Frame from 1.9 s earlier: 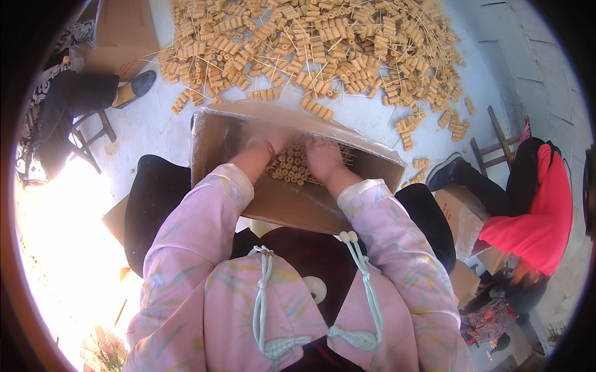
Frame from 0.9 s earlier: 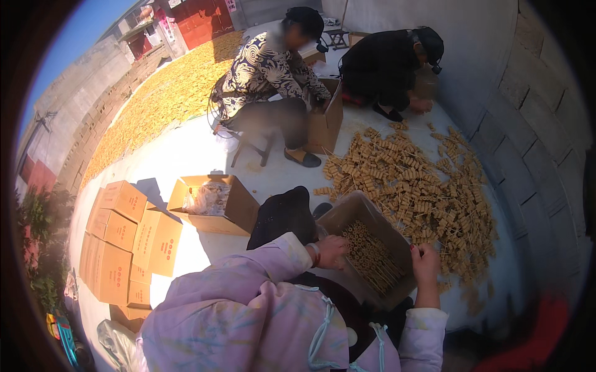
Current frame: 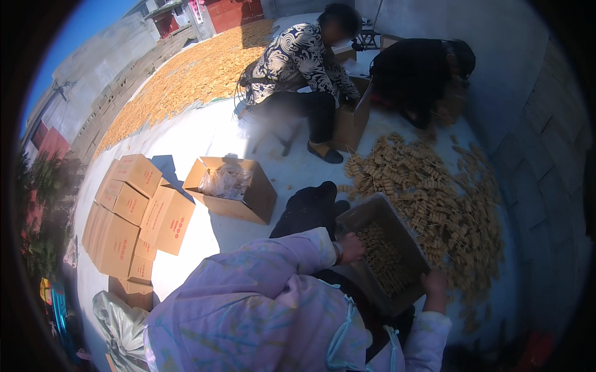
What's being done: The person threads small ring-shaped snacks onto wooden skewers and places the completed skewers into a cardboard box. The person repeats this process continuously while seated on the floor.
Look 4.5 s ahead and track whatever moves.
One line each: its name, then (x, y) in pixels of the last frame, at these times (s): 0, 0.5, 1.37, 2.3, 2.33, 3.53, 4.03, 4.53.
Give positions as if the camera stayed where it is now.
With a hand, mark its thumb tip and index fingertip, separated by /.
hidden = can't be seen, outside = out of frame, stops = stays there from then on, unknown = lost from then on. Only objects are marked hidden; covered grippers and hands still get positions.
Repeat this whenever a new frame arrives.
open cardboard box of skewers: (384, 254) (383, 254) (383, 256) (405, 237) (405, 237) (399, 261) (390, 258) (387, 250)
bunch of snack skewers: hidden hidden hidden hidden hidden (465, 247) (466, 284) (466, 235)
left hand: (359, 259)/(356, 254) (354, 256)/(352, 253) (352, 258)/(352, 252) (401, 235)/(411, 230) (400, 236)/(411, 230) (393, 239)/(400, 240) (383, 235)/(388, 236) (405, 247)/(415, 239)
right hand: (421, 275)/(431, 274) (414, 275)/(423, 275) (414, 277)/(422, 275) (424, 256)/(423, 249) (422, 252)/(420, 245) (469, 255)/(468, 255) (470, 308)/(469, 304) (473, 273)/(474, 264)

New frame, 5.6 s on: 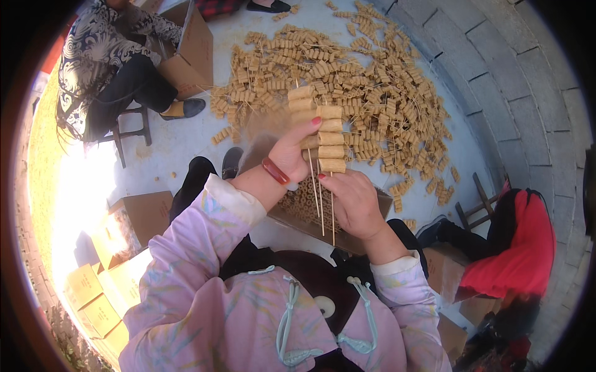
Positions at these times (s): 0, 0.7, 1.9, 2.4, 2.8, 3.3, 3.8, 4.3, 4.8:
bunch of snack skewers: (317, 130) (337, 129) (330, 151) (334, 160) (329, 156) (330, 159) (322, 157) (329, 156) (329, 156)
left hand: (316, 120)/(328, 115) (333, 138)/(340, 122) (321, 139)/(341, 137) (334, 153)/(343, 145) (331, 151)/(336, 139) (331, 151)/(336, 139) (327, 148)/(332, 140) (323, 150)/(334, 146) (330, 154)/(339, 141)
right hand: (333, 196)/(323, 176) (351, 171)/(356, 159) (343, 169)/(350, 154) (343, 167)/(356, 145) (349, 162)/(346, 148) (350, 159)/(345, 148) (339, 165)/(340, 153) (347, 159)/(358, 148) (346, 155)/(351, 145)

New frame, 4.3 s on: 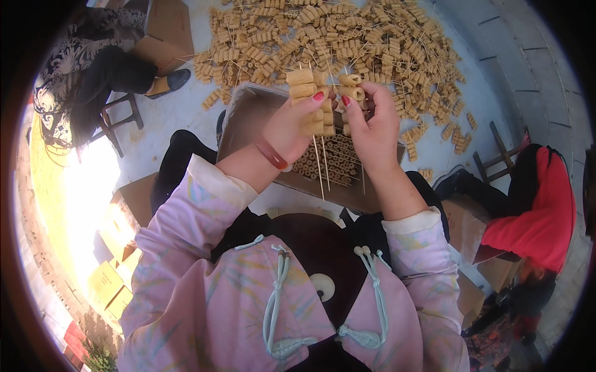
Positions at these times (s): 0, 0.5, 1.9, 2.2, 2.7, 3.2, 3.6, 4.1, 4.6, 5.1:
bunch of snack skewers: (321, 100) (321, 100) (321, 98) (306, 87) (275, 71) (278, 70) (285, 71) (267, 55) (256, 54) (265, 62)
single snack skewer: hidden hidden hidden hidden hidden hidden (361, 53) (310, 55) (286, 55) (291, 64)
left hand: (313, 94)/(327, 88) (321, 97)/(332, 82) (296, 91)/(326, 80) (284, 84)/(318, 70) (254, 59)/(279, 50) (260, 57)/(282, 57) (260, 61)/(290, 53) (233, 49)/(276, 29) (216, 49)/(262, 26) (233, 54)/(266, 43)
right hand: (344, 101)/(357, 88) (342, 97)/(347, 85) (311, 124)/(349, 79) (296, 118)/(331, 67) (374, 90)/(372, 86) (343, 93)/(340, 96) (399, 107)/(391, 109) (349, 153)/(341, 148) (338, 151)/(326, 139) (356, 71)/(355, 72)

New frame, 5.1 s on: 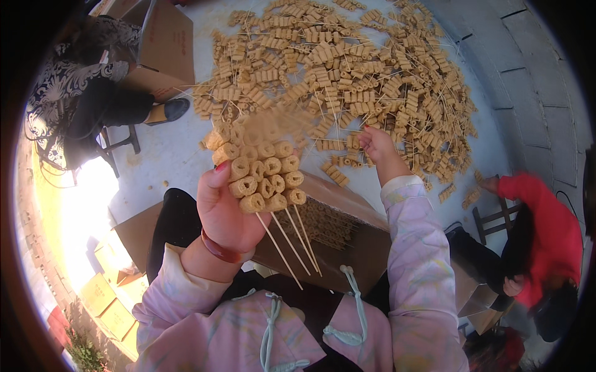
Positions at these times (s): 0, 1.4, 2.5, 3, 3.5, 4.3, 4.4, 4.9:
bunch of snack skewers: (258, 167) (256, 188) (315, 216) (322, 223) (301, 232) (261, 216) (257, 211) (263, 212)
single snack skewer: hidden (329, 160) (346, 216) hidden hidden hidden hidden hidden
left hand: (218, 162)/(262, 129) (204, 181)/(264, 142) (288, 218)/(328, 188) (304, 245)/(338, 200) (286, 238)/(321, 206) (246, 241)/(278, 191) (242, 236)/(272, 189) (230, 208)/(255, 174)
right hand: (366, 125)/(365, 126) (340, 264)/(338, 256) (305, 252)/(371, 197) (305, 246)/(375, 195) (294, 256)/(350, 212) (261, 230)/(313, 170) (263, 229)/(308, 165) (264, 237)/(292, 167)

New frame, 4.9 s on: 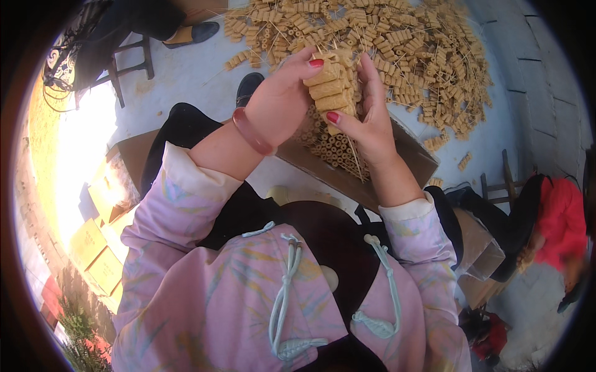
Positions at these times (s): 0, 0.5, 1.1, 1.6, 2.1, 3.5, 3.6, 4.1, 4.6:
bunch of snack skewers: (333, 86) (309, 123) (300, 127) (302, 129) stops
left hand: (314, 60)/(333, 47) (254, 25)/(280, 21) (276, 18)/(301, 27) (290, 21)/(311, 33) (291, 20)/(315, 34) (285, 124)/(303, 115) (285, 125)/(304, 116) (289, 122)/(301, 114) (298, 113)/(300, 112)
right hand: (329, 113)/(360, 57) (320, 150)/(320, 99) (296, 142)/(297, 112) (299, 140)/(303, 112) (300, 132)/(300, 108) (318, 144)/(320, 141) (317, 144)/(319, 141) (313, 137)/(315, 136) (316, 142)/(318, 141)

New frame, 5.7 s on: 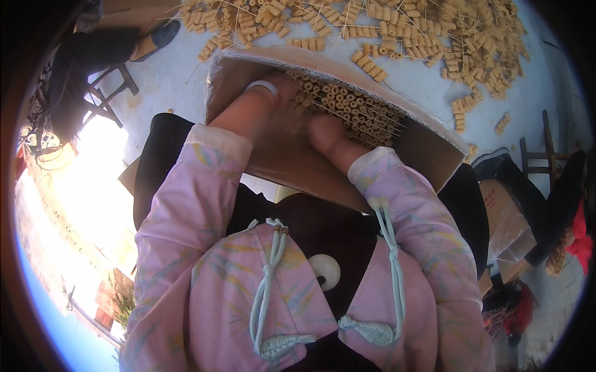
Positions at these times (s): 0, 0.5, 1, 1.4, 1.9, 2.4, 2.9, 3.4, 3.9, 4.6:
bunch of snack skewers: (300, 110) (296, 114) (298, 118) (319, 125) (313, 124) (313, 127) (325, 132) hidden hidden hidden
single snack skewer: hidden hidden hidden hidden hidden hidden hidden (444, 18) (437, 39) (374, 158)
left hand: (280, 100)/(294, 89) (281, 98)/(285, 87) (281, 124)/(303, 84) (281, 117)/(295, 91) (280, 114)/(292, 95) (289, 121)/(302, 91) (320, 197)/(348, 161) (330, 161)/(365, 122) (346, 144)/(390, 97) (368, 179)/(385, 150)
right hand: (310, 130)/(311, 130) (305, 115)/(300, 105) (312, 130)/(307, 119) (387, 184)/(378, 163) (394, 166)/(387, 145) (395, 164)/(385, 142) (453, 73)/(444, 64) (440, 24)/(442, 25) (446, 60)/(449, 47) (399, 166)/(398, 136)

